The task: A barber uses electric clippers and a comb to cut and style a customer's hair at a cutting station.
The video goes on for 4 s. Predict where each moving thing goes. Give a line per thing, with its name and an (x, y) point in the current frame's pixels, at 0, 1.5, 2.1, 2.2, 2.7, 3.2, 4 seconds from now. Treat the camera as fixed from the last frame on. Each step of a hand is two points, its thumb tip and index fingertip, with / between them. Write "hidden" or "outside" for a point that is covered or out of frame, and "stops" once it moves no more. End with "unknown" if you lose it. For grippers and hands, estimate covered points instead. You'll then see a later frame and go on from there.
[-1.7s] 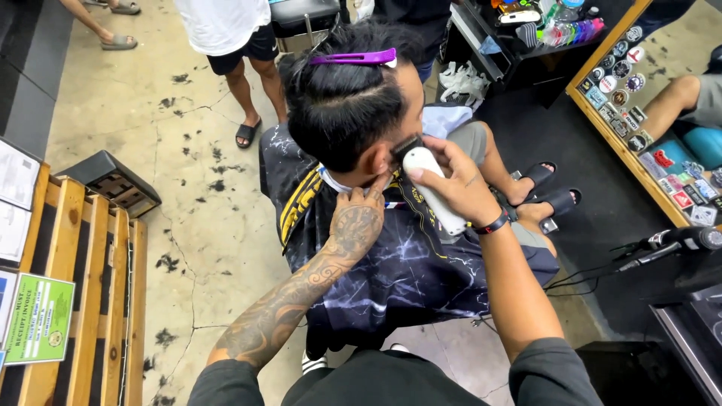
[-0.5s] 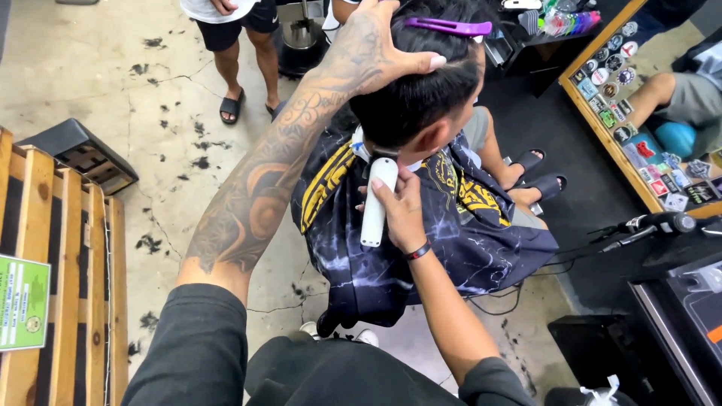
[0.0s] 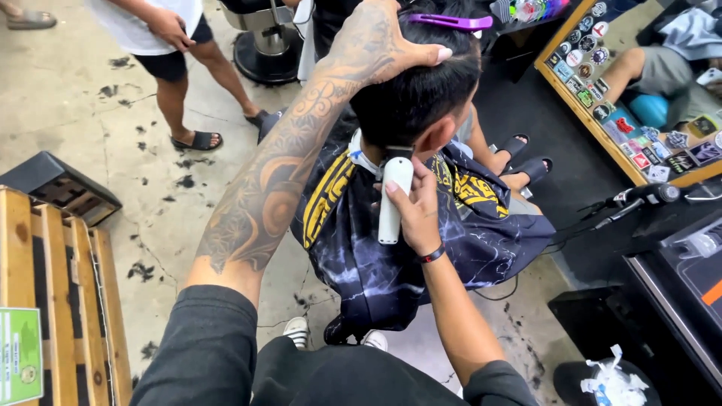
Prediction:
white electric hair clippers: (394, 196) (424, 189) (434, 187) (439, 177) (447, 180) (465, 190) (411, 196)
left hand: (448, 54)/(403, 40) (451, 56)/(406, 38) (454, 56)/(406, 43) (453, 56)/(414, 44) (458, 57)/(424, 39) (457, 60)/(419, 39) (452, 57)/(405, 3)
right hand: (390, 186)/(410, 161) (421, 174)/(423, 151) (434, 167)/(433, 152) (444, 158)/(443, 144) (452, 157)/(436, 144) (474, 173)/(460, 143) (402, 185)/(423, 158)

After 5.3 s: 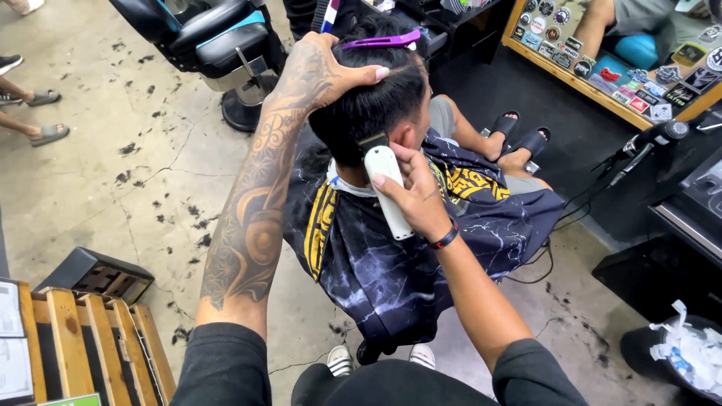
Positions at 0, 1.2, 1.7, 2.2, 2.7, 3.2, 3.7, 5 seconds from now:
white electric hair clippers: (387, 188) (400, 184) (405, 195) (479, 212) (459, 257) (404, 206) (431, 168) (417, 193)
blue, red and white striped brush comb: (327, 15) (332, 17) (334, 15) (359, 65) (379, 165) (332, 198) (348, 255) hidden
left hand: (385, 70)/(334, 38) (383, 74)/(343, 71) (383, 74)/(350, 66) (326, 125)/(376, 108) (369, 197)/(377, 192) (342, 224)/(326, 226) (352, 255)/(337, 249) (376, 211)/(369, 193)
right hand: (378, 181)/(390, 148) (393, 168)/(401, 155) (396, 179)/(402, 167) (483, 199)/(474, 169) (457, 243)/(449, 219) (403, 191)/(394, 173) (432, 150)/(425, 135) (417, 172)/(405, 159)

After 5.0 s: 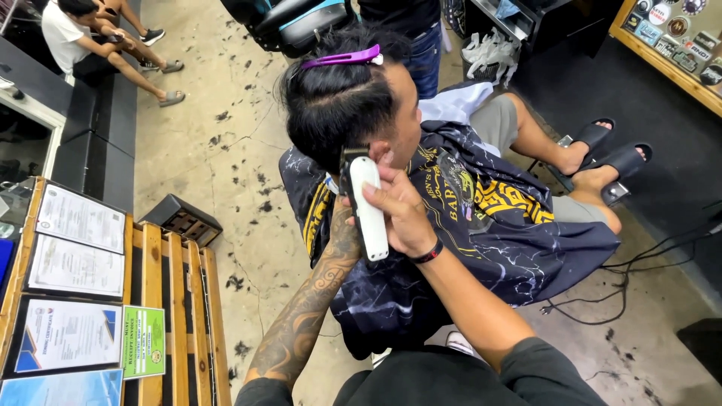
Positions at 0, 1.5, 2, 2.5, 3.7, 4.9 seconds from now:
white electric hair clippers: (367, 204) (411, 177) (418, 174) (425, 169) (417, 169) (490, 228)
blue, red and white striped brush comb: hidden (391, 229) (391, 227) (392, 226) (391, 229) (374, 137)
left hand: (370, 210)/(368, 191) (366, 217)/(373, 193) (364, 217)/(372, 193) (365, 222)/(373, 196) (363, 228)/(372, 199) (365, 149)/(345, 161)
right hand: (362, 184)/(367, 168) (385, 176)/(396, 123) (390, 174)/(401, 122) (401, 173)/(409, 122) (395, 171)/(399, 118) (476, 220)/(477, 179)

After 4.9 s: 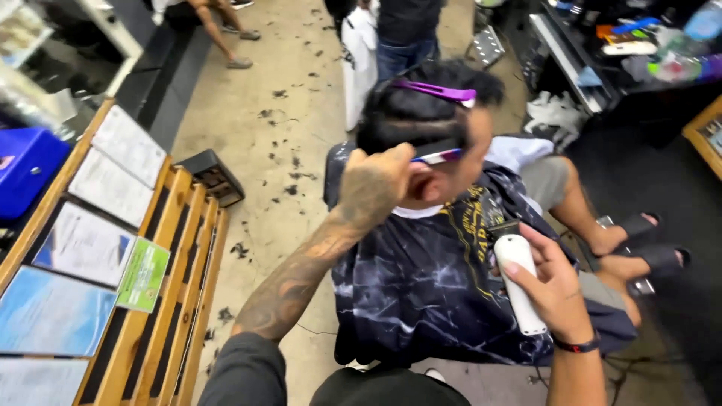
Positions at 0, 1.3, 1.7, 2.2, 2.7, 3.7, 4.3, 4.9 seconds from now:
white electric hair clippers: (518, 279) (459, 214) (465, 218) (466, 218) (452, 209) (466, 217) (465, 221) (470, 198)
blue, red and white striped brush comb: (438, 157) (416, 232) stops
left hand: (425, 165)/(403, 170) (411, 233)/(392, 227) stops
right hand: (508, 267)/(520, 228) (439, 205)/(464, 158) (443, 206)/(467, 164) (444, 206)/(467, 166) (430, 200)/(456, 155) (443, 205)/(466, 163) (446, 208)/(466, 171) (471, 189)/(493, 151)

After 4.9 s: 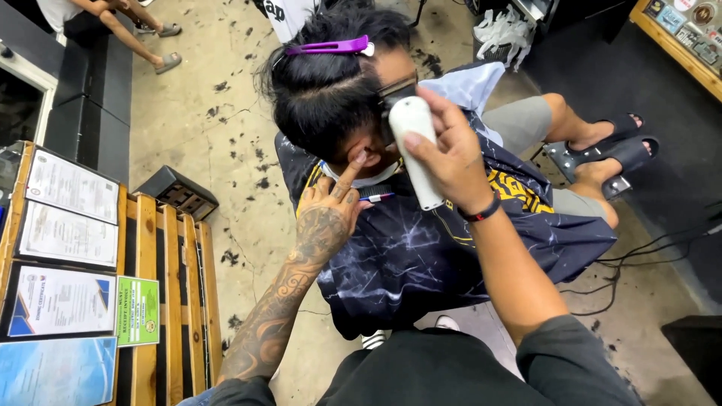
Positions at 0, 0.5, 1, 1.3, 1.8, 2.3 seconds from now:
white electric hair clippers: (414, 147) (473, 203) (420, 175) (416, 172) (435, 202) (344, 260)
blue, red and white striped brush comb: (376, 198) (395, 195) (356, 244) (346, 257) (332, 159) (197, 79)
left hand: (371, 200)/(350, 198) (383, 204)/(375, 205) (347, 255)/(346, 265) (336, 268)/(339, 277) (315, 166)/(314, 161) (217, 111)/(228, 100)
right hand: (412, 137)/(425, 89) (467, 184)/(451, 170) (401, 168)/(414, 121) (394, 164)/(409, 116) (438, 186)/(431, 160) (338, 240)/(346, 220)

